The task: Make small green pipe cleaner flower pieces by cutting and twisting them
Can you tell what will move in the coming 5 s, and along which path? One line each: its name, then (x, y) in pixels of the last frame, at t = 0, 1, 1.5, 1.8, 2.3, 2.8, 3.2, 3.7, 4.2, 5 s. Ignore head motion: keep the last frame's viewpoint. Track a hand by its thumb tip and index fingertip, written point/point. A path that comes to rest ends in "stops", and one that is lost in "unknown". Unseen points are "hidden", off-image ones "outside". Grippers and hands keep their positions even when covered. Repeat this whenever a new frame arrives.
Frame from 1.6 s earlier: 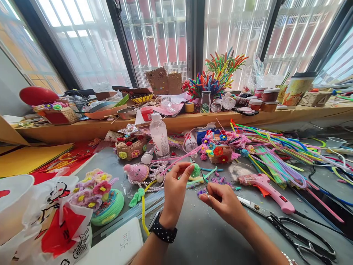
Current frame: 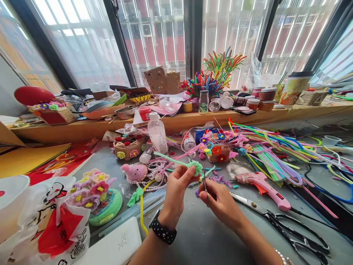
left hand: (196, 168)/(194, 173) (195, 167)/(193, 169) (194, 167)/(188, 163) (194, 167)/(186, 163) (194, 166)/(184, 160) stops
right hand: (198, 193)/(203, 199) (200, 189)/(210, 200) (198, 192)/(207, 202) (197, 192)/(208, 202) (200, 191)/(206, 205) (199, 190)/(207, 203) (199, 191)/(206, 206) (198, 192)/(207, 204) (199, 189)/(208, 202) (196, 193)/(212, 202)

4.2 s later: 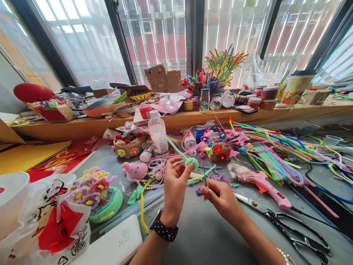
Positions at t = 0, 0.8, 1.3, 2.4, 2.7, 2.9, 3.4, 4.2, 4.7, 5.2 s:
left hand: (192, 164)/(183, 160) (192, 164)/(183, 159) (192, 164)/(183, 159) (199, 167)/(189, 162) (197, 166)/(188, 161) (196, 166)/(187, 160) (195, 165)/(186, 160) (197, 167)/(187, 160) (197, 166)/(186, 159) (194, 165)/(184, 159)
right hand: (200, 188)/(208, 200) (197, 191)/(212, 201) (197, 191)/(212, 200) (198, 191)/(211, 199) (200, 187)/(215, 198) stops

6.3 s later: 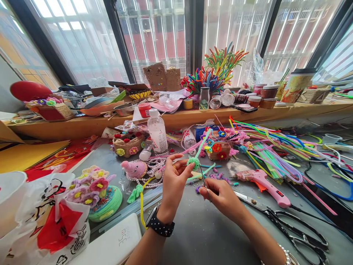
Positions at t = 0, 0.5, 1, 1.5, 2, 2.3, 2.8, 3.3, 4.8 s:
right hand: (198, 189)/(212, 198) (198, 186)/(211, 197) (197, 188)/(212, 196) (198, 187)/(212, 196) (196, 189)/(212, 196) (199, 184)/(212, 195) (196, 188)/(211, 195) (197, 188)/(211, 196) (200, 190)/(202, 196)

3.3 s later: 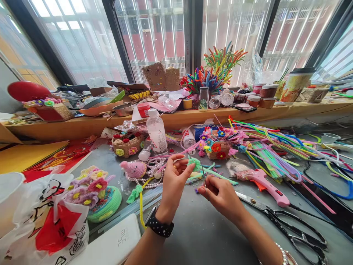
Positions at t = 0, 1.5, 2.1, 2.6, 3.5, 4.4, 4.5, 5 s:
right hand: (197, 188)/(211, 195) (200, 190)/(201, 196) (196, 192)/(200, 199) (197, 188)/(210, 198) (197, 189)/(201, 195) (196, 188)/(211, 199) stops

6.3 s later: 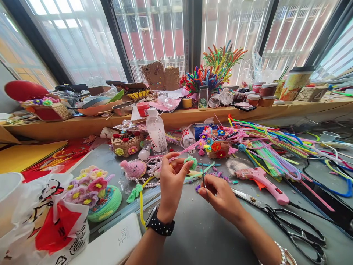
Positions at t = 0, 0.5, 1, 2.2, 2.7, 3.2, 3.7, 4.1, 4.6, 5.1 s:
light green pipe cleaner flower with stem: (191, 162) (195, 166) (195, 166) (193, 165) (192, 164) (190, 161) (184, 158) (189, 161) (204, 171) (204, 172)
small silver scissors: (204, 183) (206, 179) (206, 182) (207, 180) (207, 180) (207, 177) (205, 192) (200, 209) (203, 210) (203, 210)
left hand: (191, 163)/(179, 156) (196, 165)/(185, 157) (195, 165)/(183, 156) (193, 164)/(182, 155) (192, 163)/(181, 155) (192, 163)/(187, 157) (185, 160)/(184, 157) (190, 162)/(188, 162) (205, 171)/(204, 174) (206, 175)/(208, 172)
right hand: (197, 189)/(207, 197) (199, 183)/(211, 194) (200, 188)/(210, 200) (205, 186)/(213, 204) (203, 185)/(215, 200) (203, 181)/(211, 191) (204, 195)/(207, 201) (210, 213)/(207, 209) (209, 174)/(206, 178) (210, 173)/(206, 178)

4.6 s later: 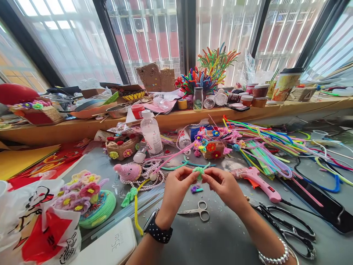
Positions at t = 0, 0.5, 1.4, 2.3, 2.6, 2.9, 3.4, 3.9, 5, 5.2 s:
right hand: (203, 175)/(200, 180) (204, 175)/(201, 180) (204, 174)/(201, 178) (207, 174)/(201, 169) (205, 176)/(199, 173) (205, 174)/(201, 178) (205, 176)/(201, 179) (205, 174)/(202, 177) (204, 178)/(200, 180) (205, 178)/(200, 180)

